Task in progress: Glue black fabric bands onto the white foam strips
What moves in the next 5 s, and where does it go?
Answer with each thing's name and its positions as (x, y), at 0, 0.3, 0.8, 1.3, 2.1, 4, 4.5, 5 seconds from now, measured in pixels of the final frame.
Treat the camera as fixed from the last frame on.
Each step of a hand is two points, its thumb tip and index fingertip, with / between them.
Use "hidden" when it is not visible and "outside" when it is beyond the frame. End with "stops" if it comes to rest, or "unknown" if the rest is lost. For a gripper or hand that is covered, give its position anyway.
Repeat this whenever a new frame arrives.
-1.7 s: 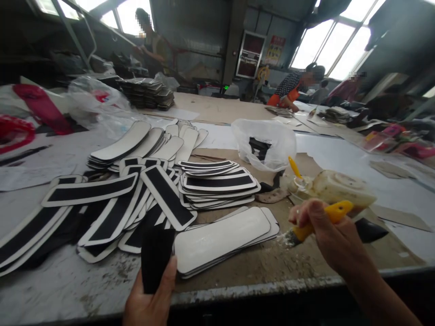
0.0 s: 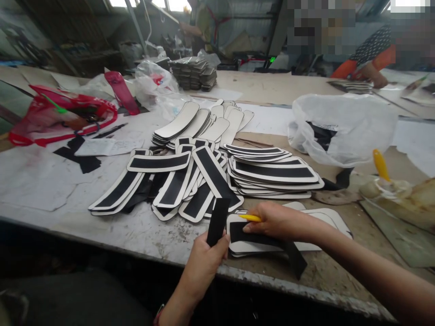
yellow-handled glue brush: (266, 216) (263, 218) (261, 222) (346, 228) (335, 220) outside (408, 300) (370, 275)
bunch of black fabric bands: (217, 224) (218, 221) (225, 216) (222, 220) (216, 220) (207, 245) (216, 247) (197, 234)
black fabric band: (268, 239) (265, 240) (264, 246) (264, 232) (246, 236) (263, 244) (289, 249) (270, 242)
white foam strip: (285, 232) (285, 232) (285, 232) (285, 232) (285, 232) (285, 258) (302, 259) (276, 245)
left hand: (232, 234)/(226, 246) (230, 232)/(225, 247) (238, 225)/(234, 229) (240, 229)/(226, 241) (237, 230)/(223, 235) (239, 261)/(228, 245) (236, 255)/(235, 266) (221, 239)/(218, 230)
right hand: (246, 231)/(259, 235) (245, 229)/(258, 235) (254, 233)/(260, 234) (321, 224)/(328, 230) (307, 219)/(317, 219) (412, 273)/(388, 271) (364, 260)/(358, 265) (333, 248)/(344, 264)

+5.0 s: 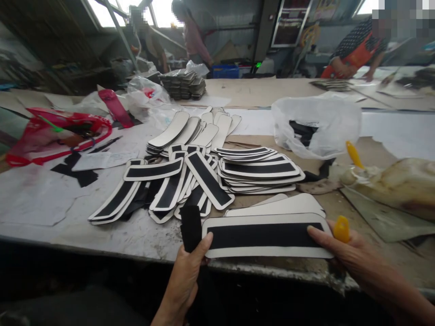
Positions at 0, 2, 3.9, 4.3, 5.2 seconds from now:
yellow-handled glue brush: (340, 249) (326, 230) hidden hidden hidden
bunch of black fabric bands: (191, 230) (161, 229) hidden hidden (210, 224)
black fabric band: (265, 235) (242, 221) (165, 175) stops
white foam strip: (266, 235) (243, 222) (165, 175) stops
left hand: (212, 232)/(211, 226) (181, 224)/(176, 218) unknown
right hand: (310, 230)/(321, 243) (313, 202)/(309, 221) unknown

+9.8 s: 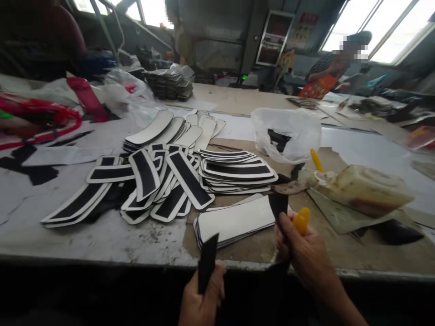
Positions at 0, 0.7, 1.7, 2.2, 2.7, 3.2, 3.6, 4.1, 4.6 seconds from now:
yellow-handled glue brush: (294, 234) (242, 222) (228, 211) (230, 213) (289, 211) (288, 208) (284, 205) (288, 204) (295, 198)
bunch of black fabric bands: (207, 264) (188, 220) (189, 216) (192, 213) (189, 214) stops
black fabric band: (281, 235) (248, 238) (236, 226) (237, 227) (239, 221) (235, 220) (235, 219) (235, 218) (240, 218)
left hand: (214, 258)/(215, 269) (201, 226)/(198, 227) (200, 223)/(198, 228) (205, 221)/(200, 226) (205, 220)/(198, 221) (207, 221)/(198, 222) (208, 221)/(199, 224) (208, 222)/(199, 226) (207, 221)/(198, 223)
right hand: (278, 217)/(280, 228) (227, 225)/(239, 232) (215, 219)/(220, 222) (219, 223)/(224, 224) (272, 210)/(276, 216) (266, 207)/(273, 207) (264, 206)/(271, 206) (263, 206)/(272, 204) (279, 191)/(282, 200)

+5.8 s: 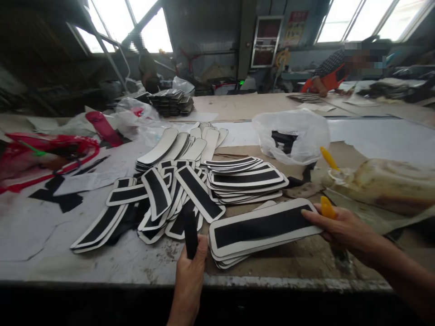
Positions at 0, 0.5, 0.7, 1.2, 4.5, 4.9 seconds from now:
yellow-handled glue brush: (333, 226) (342, 234) (348, 238) (354, 242) (350, 270) (347, 262)
bunch of black fabric bands: (191, 235) (199, 243) (202, 244) (200, 245) (197, 247) (204, 246)
black fabric band: (264, 226) (268, 232) (270, 234) (273, 237) (269, 253) (272, 246)
white foam strip: (264, 227) (268, 234) (271, 236) (274, 240) (274, 252) (274, 248)
left hand: (207, 236)/(206, 239) (213, 241)/(210, 233) (214, 244)/(209, 231) (215, 245)/(213, 236) (217, 246)/(204, 240) (225, 250)/(220, 242)
right hand: (301, 211)/(317, 224) (309, 219)/(329, 234) (312, 225)/(335, 240) (318, 234)/(326, 244) (327, 230)/(334, 249) (318, 229)/(330, 251)

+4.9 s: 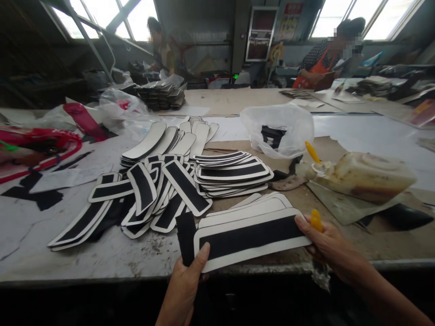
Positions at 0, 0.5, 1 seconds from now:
yellow-handled glue brush: (318, 246) (309, 252) (314, 249)
left hand: (205, 241)/(204, 234) (202, 245)/(199, 244) (186, 242)/(203, 246)
right hand: (294, 217)/(305, 238) (290, 218)/(297, 234) (292, 219)/(295, 234)

